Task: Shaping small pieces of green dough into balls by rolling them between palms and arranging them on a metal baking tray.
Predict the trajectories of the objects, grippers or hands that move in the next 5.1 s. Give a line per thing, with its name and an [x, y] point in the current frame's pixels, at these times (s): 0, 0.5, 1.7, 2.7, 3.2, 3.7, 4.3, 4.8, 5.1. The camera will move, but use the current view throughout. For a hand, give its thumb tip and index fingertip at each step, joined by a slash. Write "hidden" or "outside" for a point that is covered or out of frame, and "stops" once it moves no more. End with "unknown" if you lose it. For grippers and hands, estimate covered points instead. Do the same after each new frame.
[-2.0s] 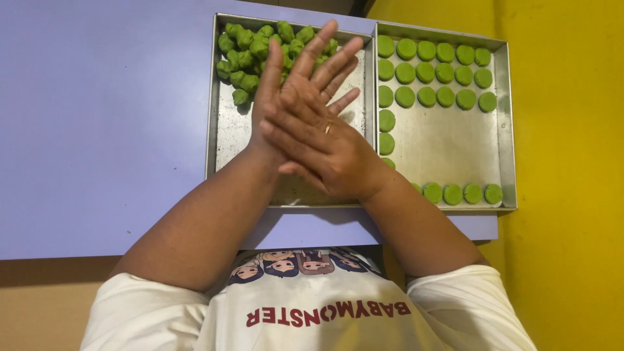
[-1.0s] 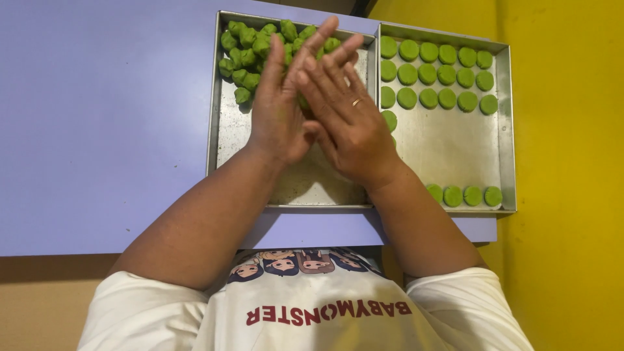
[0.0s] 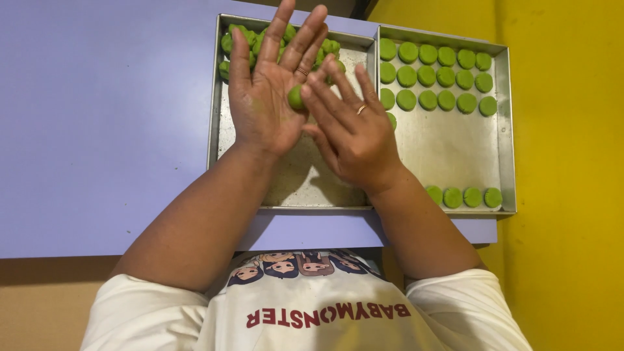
green dough piece: [298, 98] hidden [293, 110] [291, 110] [294, 104] [293, 107] [293, 110] [300, 114] [303, 123]
left hand: [232, 33]/[289, 2] [240, 34]/[316, 2] [247, 34]/[323, 7] [239, 32]/[323, 5] [239, 36]/[317, 9] [236, 33]/[319, 6] [238, 35]/[319, 5] [242, 40]/[326, 8] [244, 44]/[332, 9]
right hand: [300, 127]/[303, 92] [293, 145]/[283, 105] [302, 135]/[284, 96] [309, 129]/[293, 91] [299, 139]/[282, 108] [313, 130]/[295, 96] [307, 129]/[293, 92] [313, 114]/[309, 85] [312, 120]/[316, 109]

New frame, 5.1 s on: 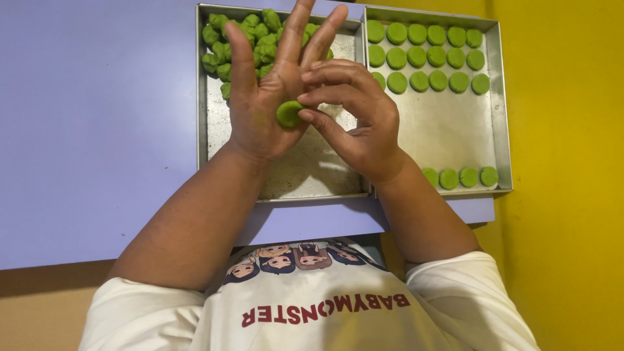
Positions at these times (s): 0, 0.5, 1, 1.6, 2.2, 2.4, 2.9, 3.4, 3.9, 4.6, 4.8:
green dough piece: [290, 114] [336, 99] [405, 105] [401, 108] stops
green dough piece: hidden hidden hidden hidden hidden [312, 57] [272, 100] hidden hidden [280, 92] [282, 92]
left hand: [225, 35]/outside [218, 35]/outside [210, 26]/outside [200, 28]/outside [207, 29]/outside [210, 30]/outside [231, 28]/[288, 1] [241, 27]/outside [234, 31]/outside [192, 26]/outside [237, 29]/outside
right hand: [301, 111]/[304, 99] [333, 104]/[336, 84] [407, 102]/[410, 92] [398, 83]/[398, 73] [309, 72]/[313, 60] [311, 67]/[311, 41] [278, 106]/[272, 89] [261, 153]/[242, 93] [260, 149]/[238, 103] [285, 118]/[282, 72] [261, 151]/[246, 114]

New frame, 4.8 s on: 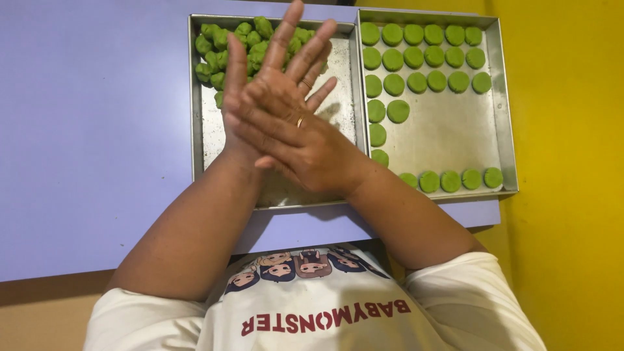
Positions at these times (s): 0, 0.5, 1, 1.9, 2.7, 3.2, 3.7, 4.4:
left hand: [225, 39]/[294, 5] [227, 39]/[303, 8] [213, 36]/[291, 1] [210, 35]/outside [231, 39]/[302, 16] [224, 37]/[295, 9] [201, 34]/outside [232, 38]/[303, 12]
right hand: [252, 160]/[234, 125] [264, 134]/[255, 86] [281, 120]/[272, 75] [285, 115]/[276, 74] [272, 128]/[265, 81] [284, 115]/[276, 75] [282, 124]/[275, 84] [266, 140]/[256, 95]

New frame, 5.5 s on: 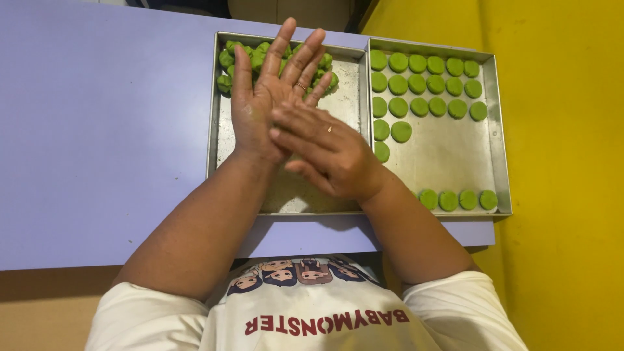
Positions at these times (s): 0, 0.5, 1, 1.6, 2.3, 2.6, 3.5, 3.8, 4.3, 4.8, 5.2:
green dough piece: hidden hidden hidden [294, 113] [289, 113] [287, 112] [280, 120] [282, 120] [280, 120] [283, 119] [281, 113]
left hand: [234, 48]/[292, 19] [241, 52]/[296, 24] [257, 53]/[311, 32] [263, 53]/[323, 39] [246, 51]/[300, 25] [232, 48]/[285, 20] [233, 45]/[298, 15] [229, 47]/[301, 15] [225, 46]/[302, 12] [230, 47]/[305, 18] [227, 48]/[293, 17]
right hand: [286, 166]/[273, 134] [277, 176]/[261, 140] [275, 174]/[260, 135] [292, 132]/[291, 90] [281, 166]/[268, 131] [296, 143]/[290, 106] [291, 141]/[277, 108] [285, 146]/[272, 114] [303, 142]/[284, 106] [296, 137]/[279, 111] [288, 148]/[269, 123]

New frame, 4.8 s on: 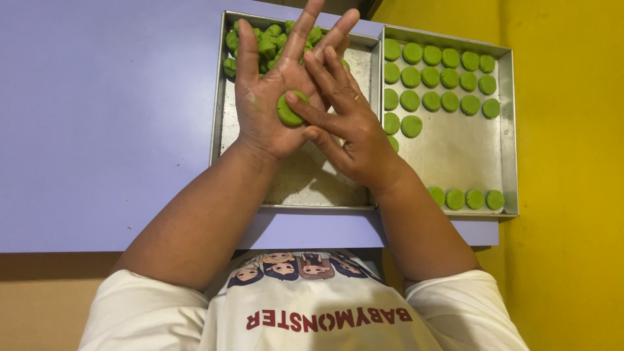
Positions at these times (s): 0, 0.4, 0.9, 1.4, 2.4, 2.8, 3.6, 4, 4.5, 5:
green dough piece: [293, 108] [290, 102] [292, 109] [293, 113] [299, 121] [300, 129] [381, 109] [427, 143] [412, 151] [410, 151]
left hand: [240, 28]/outside [236, 28]/outside [235, 28]/outside [235, 29]/outside [242, 39]/[325, 1] [241, 41]/outside [237, 36]/[301, 0] [253, 35]/[296, 9] stops
right hand: [306, 128]/[289, 100] [296, 139]/[278, 112] [316, 134]/[294, 101] [309, 136]/[289, 107] [310, 117]/[311, 99] [309, 131]/[316, 120] [384, 106]/[391, 85] [430, 143]/[431, 127] [414, 146]/[415, 138] [414, 147]/[415, 139]

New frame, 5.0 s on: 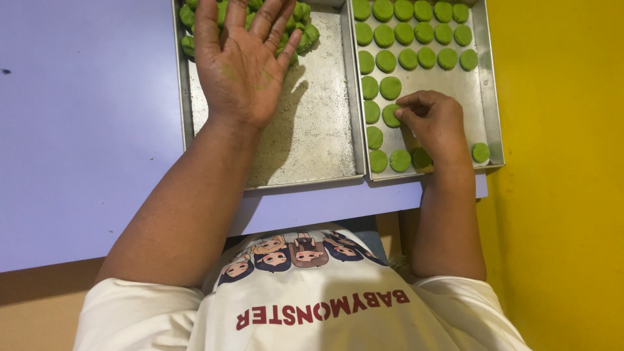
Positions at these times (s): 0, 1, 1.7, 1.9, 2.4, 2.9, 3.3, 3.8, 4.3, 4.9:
green dough piece: hidden [311, 42] [265, 71] [267, 71] [272, 70] [278, 70] [274, 74] [275, 69] hidden hidden
left hand: [207, 4]/outside [197, 5]/outside [197, 0]/outside [180, 5]/outside [208, 5]/outside outside outside outside outside outside
right hand: [397, 111]/[397, 104] [310, 54]/[313, 36] [273, 80]/[253, 43] [252, 134]/[235, 90] [257, 113]/[241, 67] [281, 87]/[273, 41] [277, 95]/[270, 46] [283, 96]/[277, 54] [268, 133]/[254, 98] [272, 101]/[268, 53]

